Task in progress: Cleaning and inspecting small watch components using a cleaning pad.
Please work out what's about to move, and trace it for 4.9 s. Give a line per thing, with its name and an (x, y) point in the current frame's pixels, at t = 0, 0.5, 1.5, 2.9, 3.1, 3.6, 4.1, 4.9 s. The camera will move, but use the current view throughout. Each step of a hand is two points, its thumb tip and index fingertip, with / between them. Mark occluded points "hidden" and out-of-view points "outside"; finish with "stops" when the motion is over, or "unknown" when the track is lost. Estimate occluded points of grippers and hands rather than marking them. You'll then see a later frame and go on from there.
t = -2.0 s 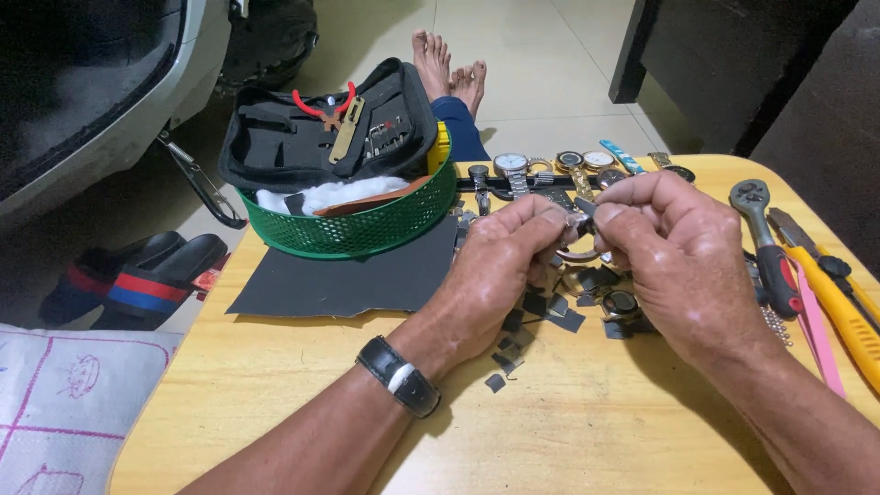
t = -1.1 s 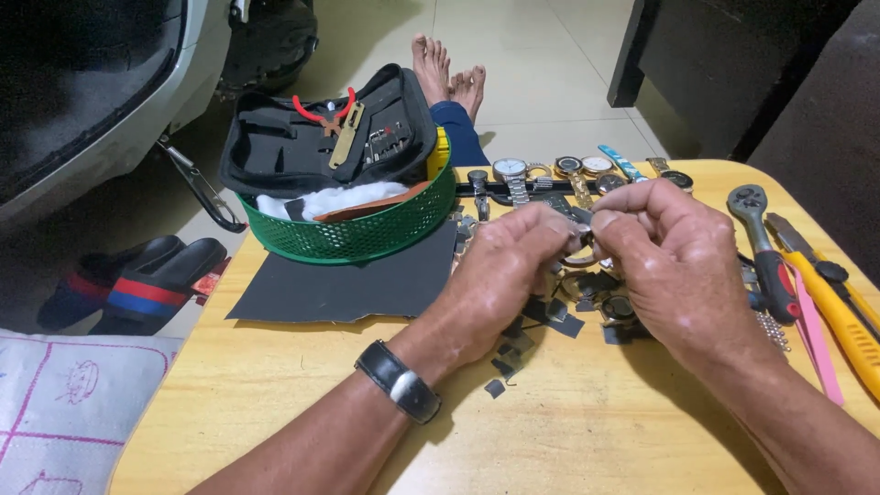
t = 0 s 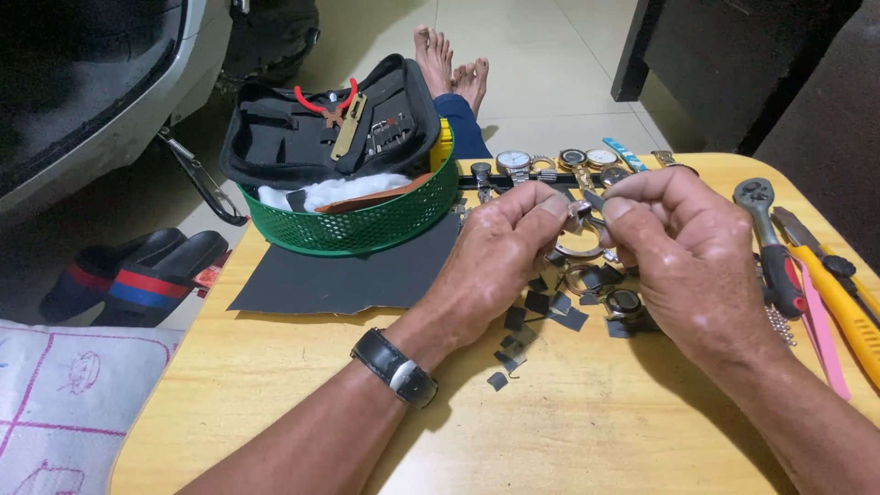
small rose-gold watch case: (573, 214) (549, 189) (585, 212) (576, 224) (574, 227) (577, 230) (582, 229) (587, 218)
small dark abrasive pad piece: (594, 201) (590, 213) (619, 182) (588, 213) (583, 215) (580, 214) (588, 213) (599, 203)
left hand: (561, 205)/(571, 230) (538, 186)/(543, 212) (570, 213)/(584, 234) (563, 216)/(578, 240) (563, 217)/(579, 240) (564, 218)/(581, 243) (570, 220)/(582, 246) (582, 240)/(602, 227)
right hand: (617, 210)/(611, 199) (616, 220)/(604, 216) (644, 194)/(641, 181) (608, 219)/(598, 214) (604, 222)/(595, 217) (602, 219)/(593, 215) (608, 217)/(599, 214) (616, 206)/(605, 202)

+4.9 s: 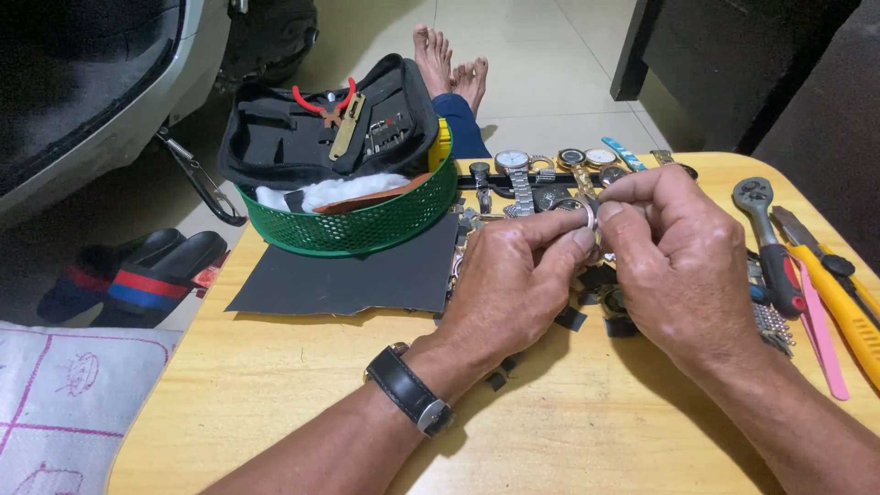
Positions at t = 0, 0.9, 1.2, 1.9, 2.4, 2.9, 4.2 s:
small dark abrasive pad piece: (600, 205) (592, 203) (604, 193) (598, 203) (600, 201) (600, 199) (633, 170)
left hand: (582, 242)/(603, 229) (578, 241)/(597, 217) (580, 240)/(595, 215) (577, 249)/(597, 219) (570, 251)/(597, 224) (565, 251)/(598, 224) (588, 236)/(603, 216)
right hand: (616, 208)/(605, 204) (609, 204)/(602, 198) (623, 194)/(617, 187) (616, 202)/(608, 196) (620, 203)/(612, 197) (620, 203)/(609, 193) (652, 177)/(644, 164)

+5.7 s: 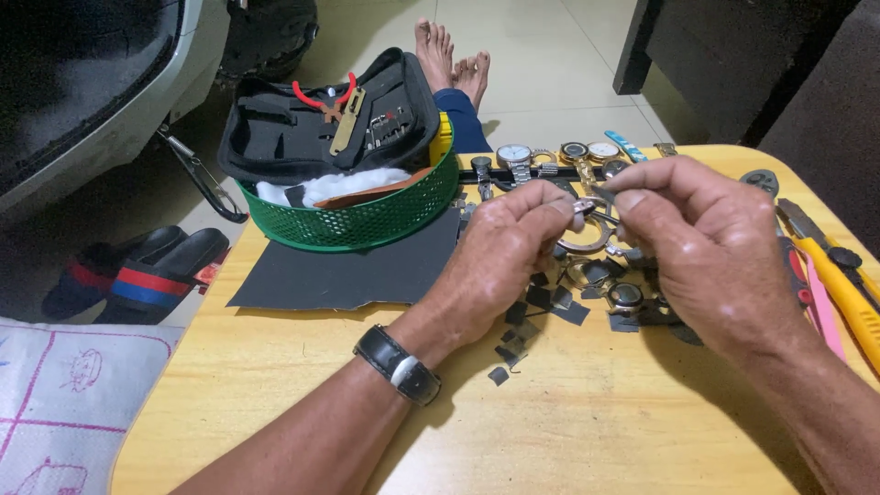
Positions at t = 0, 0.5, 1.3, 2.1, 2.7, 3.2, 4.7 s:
small dark abrasive pad piece: (605, 195) (595, 208) (593, 211) (593, 206) (623, 184) (601, 193) (609, 211)
right hand: (628, 200)/(611, 193) (619, 213)/(602, 204) (617, 216)/(599, 212) (619, 207)/(600, 204) (652, 185)/(635, 181) (626, 198)/(613, 192) (634, 213)/(610, 206)

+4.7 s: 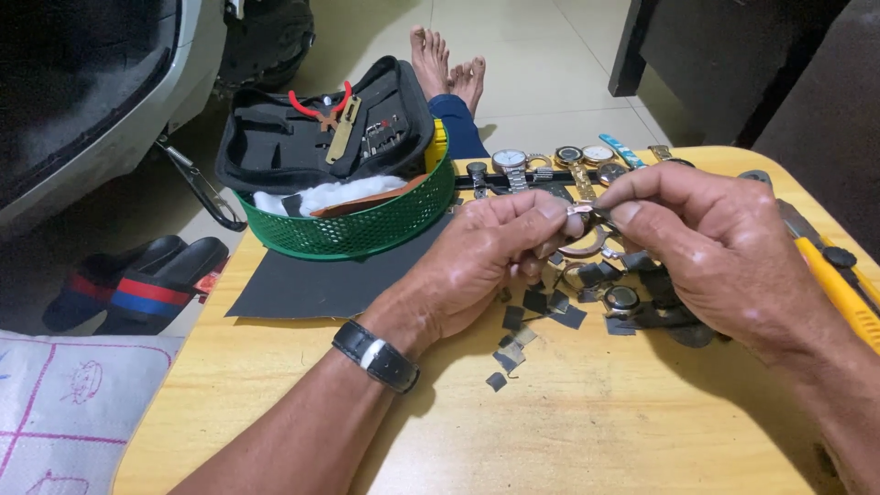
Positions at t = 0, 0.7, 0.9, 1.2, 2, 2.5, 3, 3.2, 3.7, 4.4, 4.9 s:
small rose-gold watch case: (580, 210) (593, 228) (586, 221) (591, 223) (583, 201) (585, 208) (575, 198) (574, 193) (579, 203) (543, 205) (549, 171)
small dark abrasive pad piece: (602, 213) (597, 217) (604, 217) (605, 215) (614, 185) (599, 197) (610, 193) (607, 196) (595, 196) (567, 208) (574, 215)
left hand: (557, 211)/(572, 231) (576, 232)/(586, 248) (564, 224)/(576, 240) (569, 227)/(581, 241) (569, 224)/(583, 206) (578, 242)/(586, 204) (576, 245)/(602, 204) (568, 247)/(605, 204) (563, 186)/(577, 230) (509, 186)/(540, 185) (562, 196)/(562, 186)
right hand: (627, 214)/(604, 208) (626, 219)/(603, 212) (627, 219)/(604, 214) (626, 216)/(605, 209) (643, 195)/(622, 183) (625, 204)/(621, 175) (640, 198)/(637, 170) (635, 195)/(637, 172) (615, 200)/(613, 177) (586, 221)/(579, 201) (588, 231)/(589, 222)

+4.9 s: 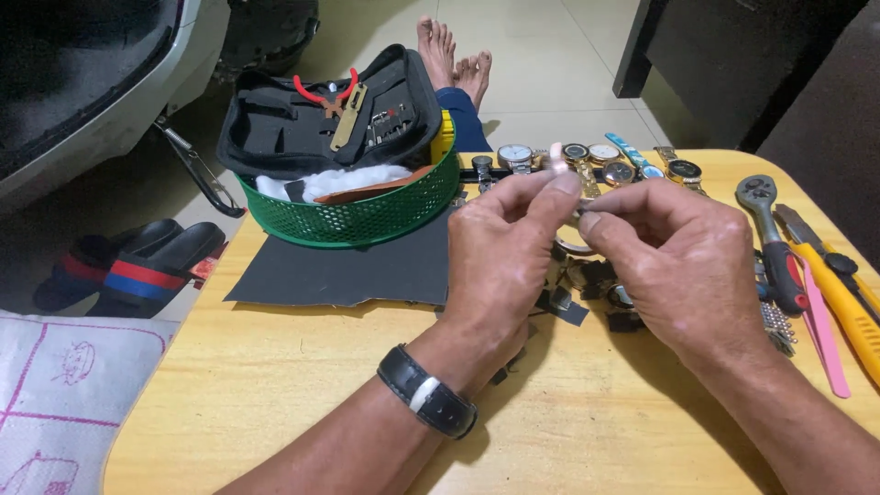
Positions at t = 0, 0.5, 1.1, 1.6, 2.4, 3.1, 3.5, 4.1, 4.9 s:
small rose-gold watch case: (560, 165) (558, 194) (580, 202) (583, 207) (580, 213) (585, 212) (586, 212) (583, 212) (579, 211)
small dark abrasive pad piece: (582, 210) (589, 201) (605, 185) (605, 190) (592, 206) (587, 206) stops
left hand: (573, 191)/(572, 180) (535, 189)/(556, 186) (567, 208)/(599, 223) (573, 201)/(571, 234) (566, 204)/(562, 240) (576, 216)/(578, 244) (580, 219)/(582, 244) (577, 215)/(576, 248) (567, 204)/(560, 248)
right hand: (595, 227)/(596, 218) (594, 230)/(591, 211) (617, 210)/(614, 186) (618, 211)/(612, 196) (609, 218)/(613, 212) (612, 219)/(596, 213) (613, 217)/(600, 206) (609, 220)/(594, 208) (606, 218)/(589, 203)

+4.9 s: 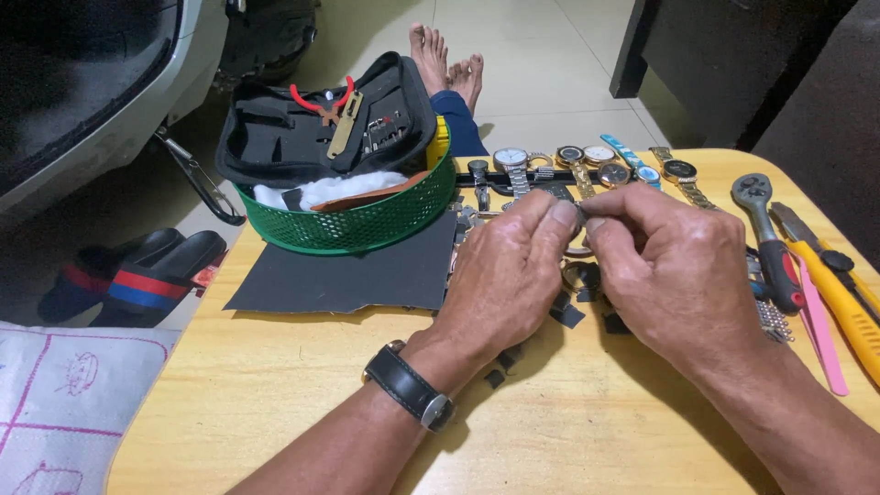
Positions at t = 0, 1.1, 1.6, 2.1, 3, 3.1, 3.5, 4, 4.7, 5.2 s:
small rose-gold watch case: (575, 216) (572, 215) (567, 219) (578, 221) (561, 204) (565, 204) (582, 216) (575, 217) (583, 219) (583, 218)
small dark abrasive pad piece: (582, 213) (582, 211) (589, 201) (589, 210) (576, 236) (608, 197) (589, 211) (579, 215) (591, 199) (591, 201)
left hand: (563, 209)/(557, 253) (562, 207)/(558, 241) (554, 193)/(559, 232) (565, 204)/(566, 252) (550, 194)/(548, 224) (553, 196)/(549, 229) (572, 217)/(568, 246) (562, 214)/(561, 247) (569, 215)/(574, 256) (573, 227)/(598, 241)
right hand: (602, 222)/(585, 207) (606, 221)/(589, 206) (611, 209)/(599, 199) (613, 216)/(596, 211) (592, 243)/(575, 233) (637, 202)/(622, 187) (609, 221)/(592, 202) (600, 227)/(580, 217) (607, 211)/(599, 193) (610, 208)/(600, 195)

